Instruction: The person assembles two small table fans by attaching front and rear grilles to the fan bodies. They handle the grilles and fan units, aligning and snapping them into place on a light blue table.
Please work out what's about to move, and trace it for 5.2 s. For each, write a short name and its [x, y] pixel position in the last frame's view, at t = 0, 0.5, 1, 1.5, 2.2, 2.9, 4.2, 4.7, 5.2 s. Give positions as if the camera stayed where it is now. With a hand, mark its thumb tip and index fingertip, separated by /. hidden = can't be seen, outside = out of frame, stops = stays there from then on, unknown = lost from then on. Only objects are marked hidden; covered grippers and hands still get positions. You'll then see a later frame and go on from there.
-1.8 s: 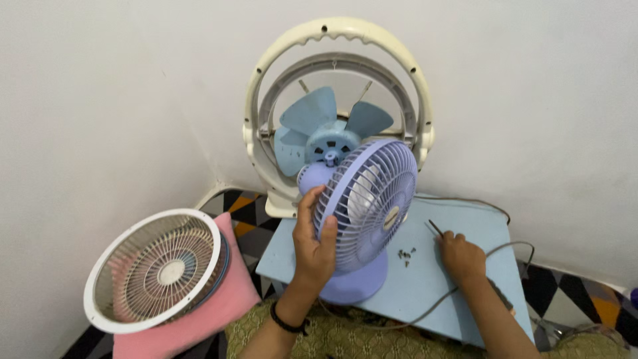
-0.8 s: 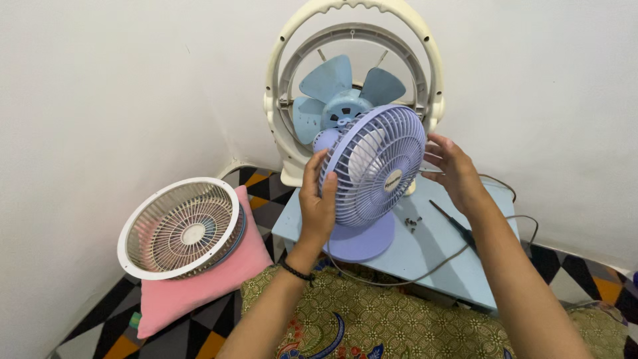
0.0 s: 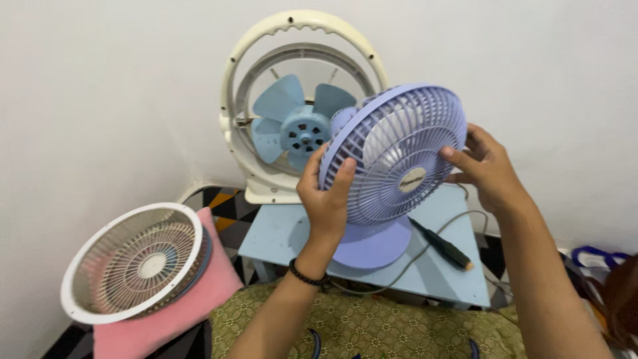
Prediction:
small lavender table fan: [384, 170] [481, 162] [481, 159] [465, 169] [461, 176] [459, 182] [457, 182] [456, 182] [459, 173]
lavender front fan grille: [401, 163] [498, 153] [493, 150] [470, 162] [467, 170] [463, 174] [460, 177] [459, 178] [465, 168]
left hand: [348, 164]/[339, 146] [445, 119]/[450, 122] [440, 115]/[452, 126] [416, 126]/[421, 143] [443, 210]/[442, 202] [444, 206]/[443, 201] [438, 203]/[436, 194] [438, 206]/[437, 197] [436, 208]/[435, 191]
right hand: [444, 149]/[447, 129] [540, 152]/[554, 150] [528, 151]/[550, 153] [503, 171]/[532, 168] [478, 214]/[482, 202] [455, 209]/[454, 205] [455, 210]/[451, 206] [544, 185]/[560, 176] [492, 128]/[514, 120]

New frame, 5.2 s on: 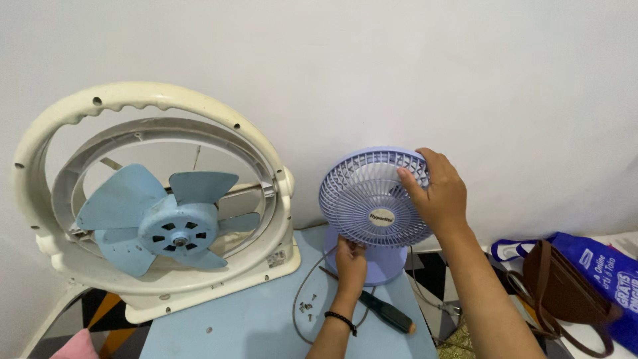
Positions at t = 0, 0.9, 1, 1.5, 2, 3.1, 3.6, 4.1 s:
left hand: [361, 245]/[356, 226] [333, 234]/[320, 216] [330, 230]/[319, 208] [327, 214]/[321, 195] [324, 213]/[321, 199] [331, 177]/[332, 162] stops
right hand: [397, 167]/[417, 152] [407, 169]/[420, 155] [406, 170]/[420, 157] [406, 166]/[419, 157] [402, 165]/[417, 155] [410, 166]/[422, 154] [403, 165]/[417, 156] [402, 165]/[416, 155]

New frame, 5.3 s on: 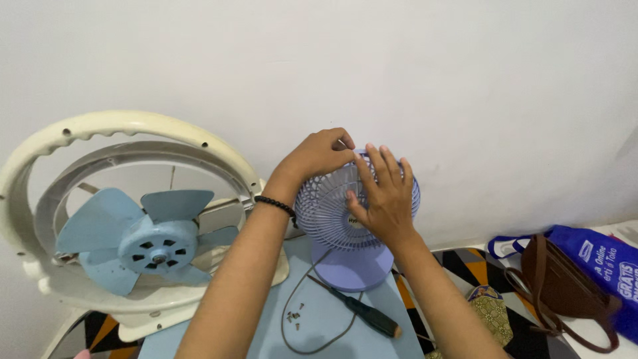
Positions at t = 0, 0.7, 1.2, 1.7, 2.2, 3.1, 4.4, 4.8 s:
lavender front fan grille: [358, 206] [356, 206] [358, 205] [353, 203] [351, 203] [348, 199] [342, 201] [341, 200]
left hand: [351, 154]/[350, 147] [349, 156]/[355, 150] [345, 158]/[349, 145] [328, 191]/[326, 166] [384, 227]/[379, 180] [388, 179]/[385, 178] [389, 223]/[392, 211] [398, 213]/[396, 204]
right hand: [350, 191]/[358, 156] [346, 192]/[357, 162] [352, 199]/[357, 171] [408, 179]/[416, 158] [406, 174]/[403, 166] [404, 170]/[403, 165] [406, 207]/[405, 202] [408, 205]/[406, 201]

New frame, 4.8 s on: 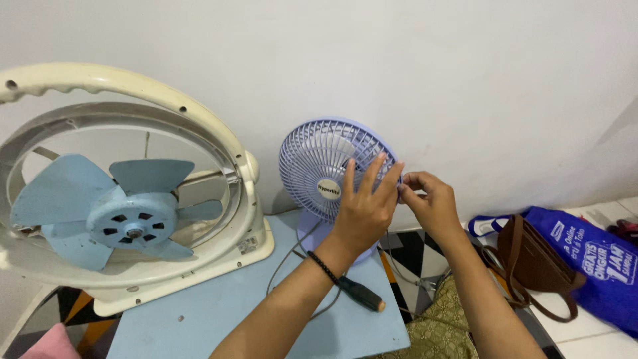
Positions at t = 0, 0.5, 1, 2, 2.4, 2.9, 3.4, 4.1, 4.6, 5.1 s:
lavender front fan grille: [335, 178] [335, 174] [340, 168] [339, 170] [338, 170] [336, 174] [343, 187] [352, 179] [351, 185] [355, 186]
left hand: [394, 194]/[392, 185] [393, 190]/[388, 184] [397, 200]/[399, 183] [394, 207]/[393, 198] [392, 207]/[390, 199] [378, 218]/[380, 212] [338, 209]/[336, 198] [328, 119]/[329, 120] [332, 130]/[331, 128] [337, 125]/[330, 129]
right hand: [402, 187]/[401, 183] [401, 184]/[401, 178] [396, 202]/[393, 197] [394, 199]/[396, 195] [395, 202]/[396, 197] [396, 204]/[395, 196] [412, 171]/[413, 164] [362, 129]/[371, 130] [362, 137]/[369, 137] [360, 141]/[367, 134]

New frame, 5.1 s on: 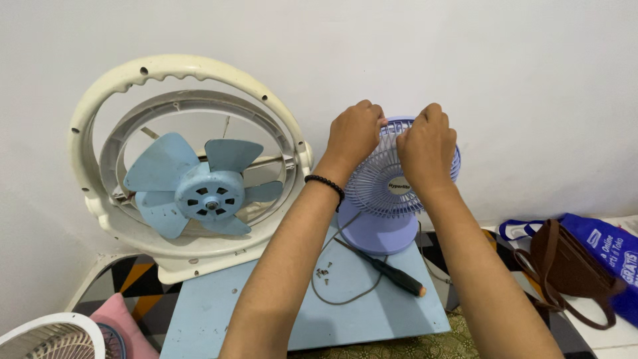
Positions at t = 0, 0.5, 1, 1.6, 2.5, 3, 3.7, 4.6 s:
small lavender table fan: [393, 182] [393, 181] [392, 180] [386, 180] [384, 174] [381, 174] stops
left hand: [386, 118]/[379, 122] [388, 121]/[379, 124] [390, 120]/[385, 120] [342, 156]/[340, 150] [340, 155]/[340, 150] [343, 150]/[343, 144] [343, 148]/[343, 145] [338, 179]/[337, 169]
right hand: [407, 133]/[414, 127] [414, 132]/[415, 128] [412, 131]/[418, 130] [408, 130]/[414, 134] [351, 158]/[356, 154] [349, 154]/[354, 148] [354, 154]/[357, 149] [359, 191]/[356, 179]

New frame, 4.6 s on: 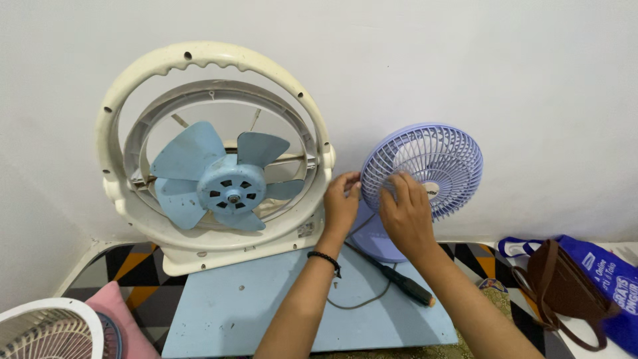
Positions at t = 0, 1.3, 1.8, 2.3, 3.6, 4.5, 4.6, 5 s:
small lavender table fan: [410, 187] [410, 182] [412, 184] [417, 187] [424, 184] stops
lavender front fan grille: [425, 179] [427, 173] [427, 175] [425, 179] [449, 207] [365, 252] [356, 252] [319, 250]
left hand: [358, 184]/[358, 174] [363, 191]/[359, 183] [362, 193]/[360, 187] [366, 196]/[356, 176] [411, 251]/[411, 225] [317, 311]/[327, 306] [304, 314]/[311, 306] [234, 307]/[226, 283]
right hand: [384, 197]/[383, 186] [384, 200]/[384, 195] [385, 204]/[381, 191] [458, 180]/[481, 178] [510, 200]/[489, 195] [423, 241]/[410, 213] [416, 244]/[405, 213] [383, 246]/[372, 208]

